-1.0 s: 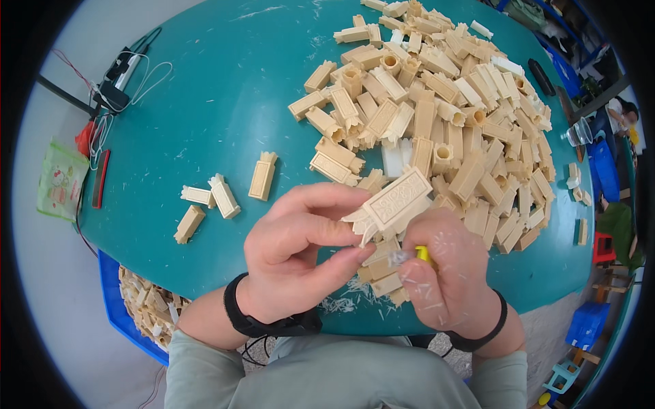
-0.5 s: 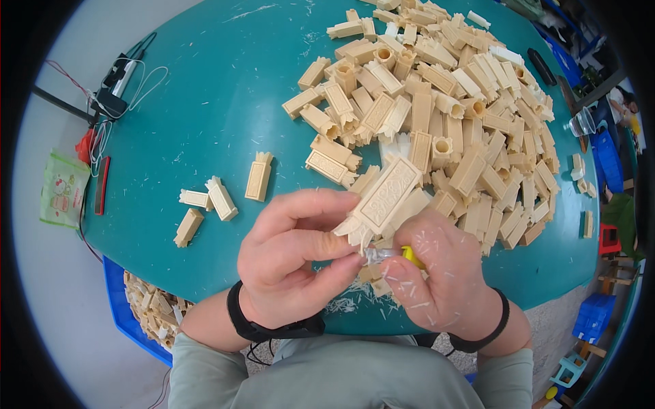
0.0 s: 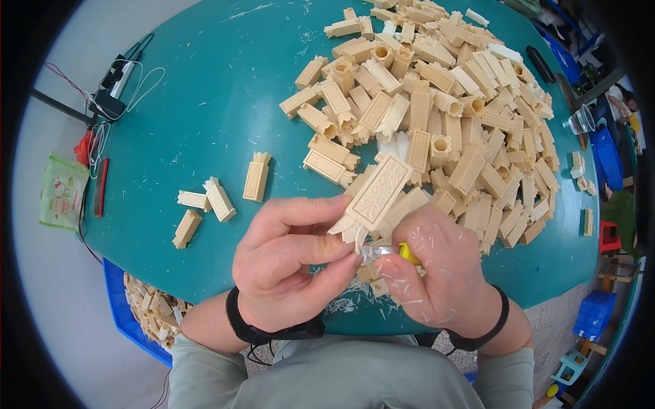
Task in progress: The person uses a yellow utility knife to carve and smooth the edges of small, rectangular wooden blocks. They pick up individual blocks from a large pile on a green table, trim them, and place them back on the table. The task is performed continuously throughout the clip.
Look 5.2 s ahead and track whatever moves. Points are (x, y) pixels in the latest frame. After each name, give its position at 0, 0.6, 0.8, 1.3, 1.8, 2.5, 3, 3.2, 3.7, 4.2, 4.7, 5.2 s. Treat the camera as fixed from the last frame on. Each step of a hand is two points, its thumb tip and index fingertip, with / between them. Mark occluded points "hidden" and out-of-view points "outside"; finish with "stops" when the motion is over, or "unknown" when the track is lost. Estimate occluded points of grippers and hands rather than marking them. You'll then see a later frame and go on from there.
beige rectangular carved block: (375, 197) (391, 219) (384, 215) (332, 224) (330, 233) (336, 241) (348, 247) (344, 244) (365, 285) (296, 149) (266, 156) (276, 158)
yellow utility knife: (405, 252) (451, 217) (448, 231) (411, 244) (405, 244) (408, 244) (421, 235) (413, 248) (423, 201) (419, 197) (415, 194) (411, 190)
left hand: (353, 254)/(345, 245) (362, 268)/(349, 250) (363, 235)/(354, 193) (357, 251)/(339, 200) (354, 253)/(323, 212) (362, 257)/(337, 220) (364, 273)/(358, 228) (361, 270)/(355, 224) (378, 297)/(376, 263) (305, 145)/(297, 139) (278, 156)/(265, 150) (287, 172)/(276, 143)
right hand: (370, 265)/(400, 246) (409, 219)/(416, 202) (398, 232)/(413, 201) (386, 260)/(399, 244) (376, 261)/(399, 246) (378, 257)/(403, 244) (397, 251)/(415, 244) (382, 265)/(409, 247) (406, 210)/(426, 212) (461, 180)/(449, 209) (404, 207)/(403, 202) (399, 191)/(405, 197)

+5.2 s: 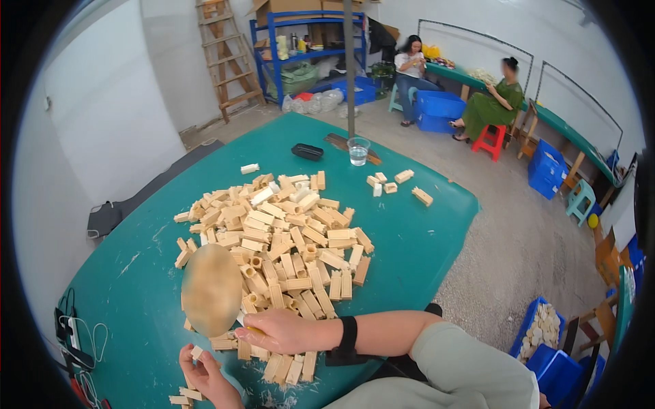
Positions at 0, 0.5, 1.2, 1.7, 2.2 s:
beige rectangular carved block: (198, 354) (205, 359) (234, 359) (240, 360) (240, 365)
yellow utility knife: (252, 330) (253, 323) (249, 337) (249, 341) (249, 347)
left hand: (205, 357)/(193, 347) (214, 360)/(201, 350) (240, 361)/(225, 350) (250, 361)/(235, 350) (250, 368)/(235, 357)
right hand: (240, 336)/(257, 333) (240, 326)/(254, 326) (239, 347)/(253, 338) (241, 354)/(254, 343) (242, 361)/(256, 350)

